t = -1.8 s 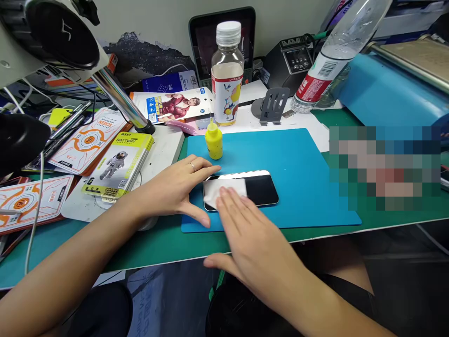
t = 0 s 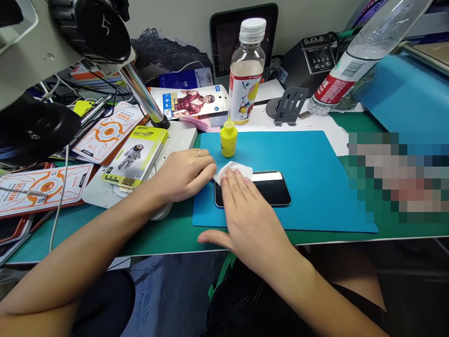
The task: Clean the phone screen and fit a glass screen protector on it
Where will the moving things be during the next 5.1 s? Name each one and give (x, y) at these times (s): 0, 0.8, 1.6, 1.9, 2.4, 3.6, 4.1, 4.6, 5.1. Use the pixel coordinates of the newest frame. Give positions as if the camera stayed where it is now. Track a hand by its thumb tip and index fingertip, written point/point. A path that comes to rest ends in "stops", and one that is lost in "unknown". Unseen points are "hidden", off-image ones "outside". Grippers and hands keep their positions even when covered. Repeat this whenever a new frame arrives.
white cleaning wipe: (233, 174) (237, 195) (257, 176) (228, 185) (279, 192) (267, 184) (246, 173) (252, 188) (264, 196)
left hand: (214, 164)/(210, 174) (214, 172)/(213, 175) (229, 217)/(222, 178) (226, 198)/(221, 174) (227, 194)/(220, 177) (228, 197)/(220, 180) (222, 188)/(224, 169) (224, 190)/(226, 172) (229, 202)/(226, 172)
right hand: (197, 241)/(224, 177) (216, 266)/(230, 200) (218, 225)/(244, 175) (192, 258)/(216, 190) (265, 237)/(265, 194) (258, 216)/(257, 188) (221, 213)/(235, 176) (230, 229)/(241, 187) (248, 235)/(252, 194)

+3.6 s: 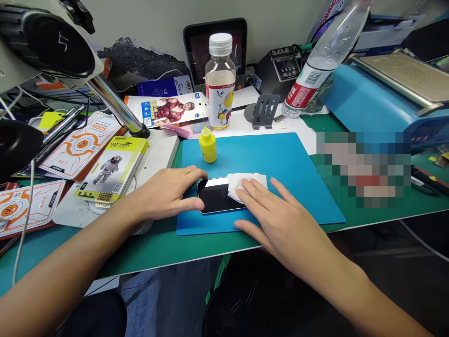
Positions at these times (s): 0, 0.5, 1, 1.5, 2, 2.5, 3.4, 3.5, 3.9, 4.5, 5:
white cleaning wipe: (246, 186) (227, 177) (233, 191) (244, 198) (207, 192) (227, 181) (210, 204) (220, 208) (256, 203) (223, 180) (231, 203)
left hand: (207, 203)/(203, 185) (201, 195)/(206, 174) (202, 196)/(208, 177) (208, 208)/(209, 177) (208, 213)/(208, 182) (207, 222)/(205, 173) (201, 230)/(210, 168) (202, 231)/(211, 171) (204, 228)/(211, 176) (206, 225)/(210, 169) (202, 225)/(210, 174)
right hand: (239, 218)/(238, 191) (204, 218)/(217, 180) (213, 234)/(223, 191) (231, 237)/(233, 196) (190, 243)/(203, 194) (199, 220)/(223, 177) (189, 274)/(202, 206) (202, 270)/(213, 208) (244, 251)/(253, 203) (194, 221)/(219, 175) (217, 264)/(224, 203)

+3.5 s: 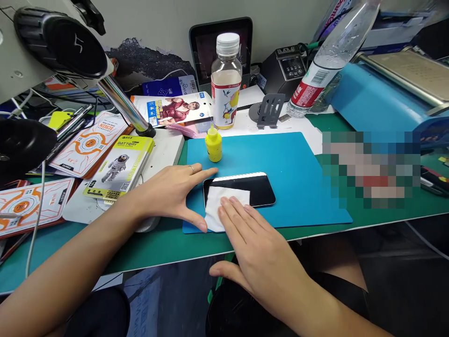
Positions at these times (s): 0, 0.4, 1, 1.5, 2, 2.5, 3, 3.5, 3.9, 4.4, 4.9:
white cleaning wipe: (226, 207) (261, 203) (228, 180) (237, 202) (243, 178) (237, 200) (212, 185) (254, 196) (226, 178) (250, 200) (212, 187)
left hand: (208, 230)/(215, 171) (209, 227)/(216, 176) (212, 224)/(215, 168) (208, 224)/(215, 174) (211, 216)/(215, 170) (211, 220)/(215, 175) (212, 219)/(216, 169) (209, 225)/(215, 172) (212, 221)/(216, 169) (211, 218)/(217, 171) (207, 233)/(218, 167)
right hand: (209, 268)/(219, 208) (250, 250)/(258, 202) (200, 220)/(225, 174) (223, 263)/(230, 203) (208, 224)/(236, 175) (220, 255)/(230, 198) (179, 243)/(204, 181) (241, 244)/(248, 194) (194, 231)/(220, 177) (238, 255)/(242, 198) (190, 249)/(207, 186)

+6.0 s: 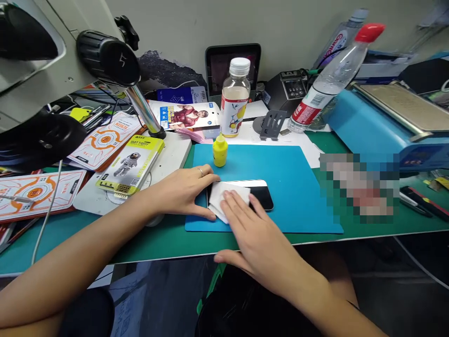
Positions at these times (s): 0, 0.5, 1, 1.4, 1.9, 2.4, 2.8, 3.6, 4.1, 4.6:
white cleaning wipe: (228, 199) (226, 185) (241, 187) (228, 202) (220, 197) (270, 200) (298, 182) (295, 184) stops
left hand: (216, 217)/(218, 181) (216, 213)/(221, 178) (215, 218)/(226, 167) (216, 198)/(223, 174) (215, 203)/(221, 176) (218, 216)/(218, 182) (216, 211)/(218, 183) (211, 213)/(212, 182) (213, 210)/(216, 183) (215, 210)/(217, 183)
right hand: (212, 255)/(220, 200) (204, 234)/(220, 184) (211, 236)/(233, 186) (212, 251)/(222, 200) (196, 243)/(212, 196) (275, 218)/(265, 199) (310, 182)/(299, 172) (261, 200)/(261, 172) (265, 177)/(263, 183) (262, 180)/(262, 183)

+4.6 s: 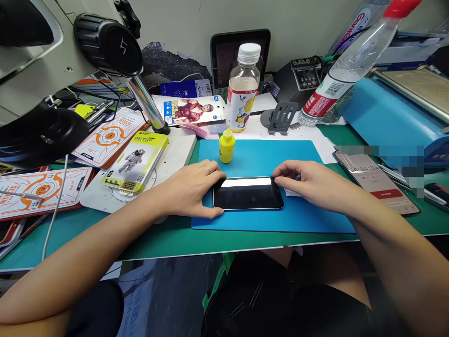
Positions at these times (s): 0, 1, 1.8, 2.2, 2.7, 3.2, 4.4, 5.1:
left hand: (222, 209)/(224, 180) (220, 207)/(223, 181) (230, 214)/(229, 178) (230, 214)/(231, 178) stops
right hand: (272, 178)/(272, 180) (283, 202)/(271, 174) (280, 204)/(273, 163) (287, 200)/(275, 169) (288, 203)/(278, 171) (290, 203)/(278, 170) (289, 207)/(276, 174) (290, 207)/(274, 173)

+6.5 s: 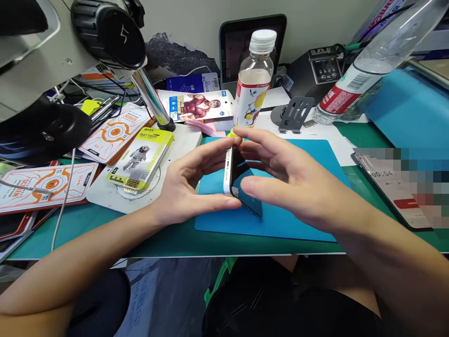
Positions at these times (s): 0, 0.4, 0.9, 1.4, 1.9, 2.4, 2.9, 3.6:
smartphone with black screen: (242, 181) (237, 186) stops
left hand: (239, 214)/(241, 139) (236, 221)/(239, 148) (237, 223)/(242, 147) (236, 223)/(243, 146) (233, 226)/(241, 150) (236, 221)/(239, 150) stops
right hand: (237, 178)/(224, 124) (228, 194)/(216, 131) (228, 194)/(215, 126) (227, 194)/(210, 132) (224, 195)/(206, 146) (229, 187)/(203, 146) (223, 185)/(202, 144) (222, 185)/(203, 151)

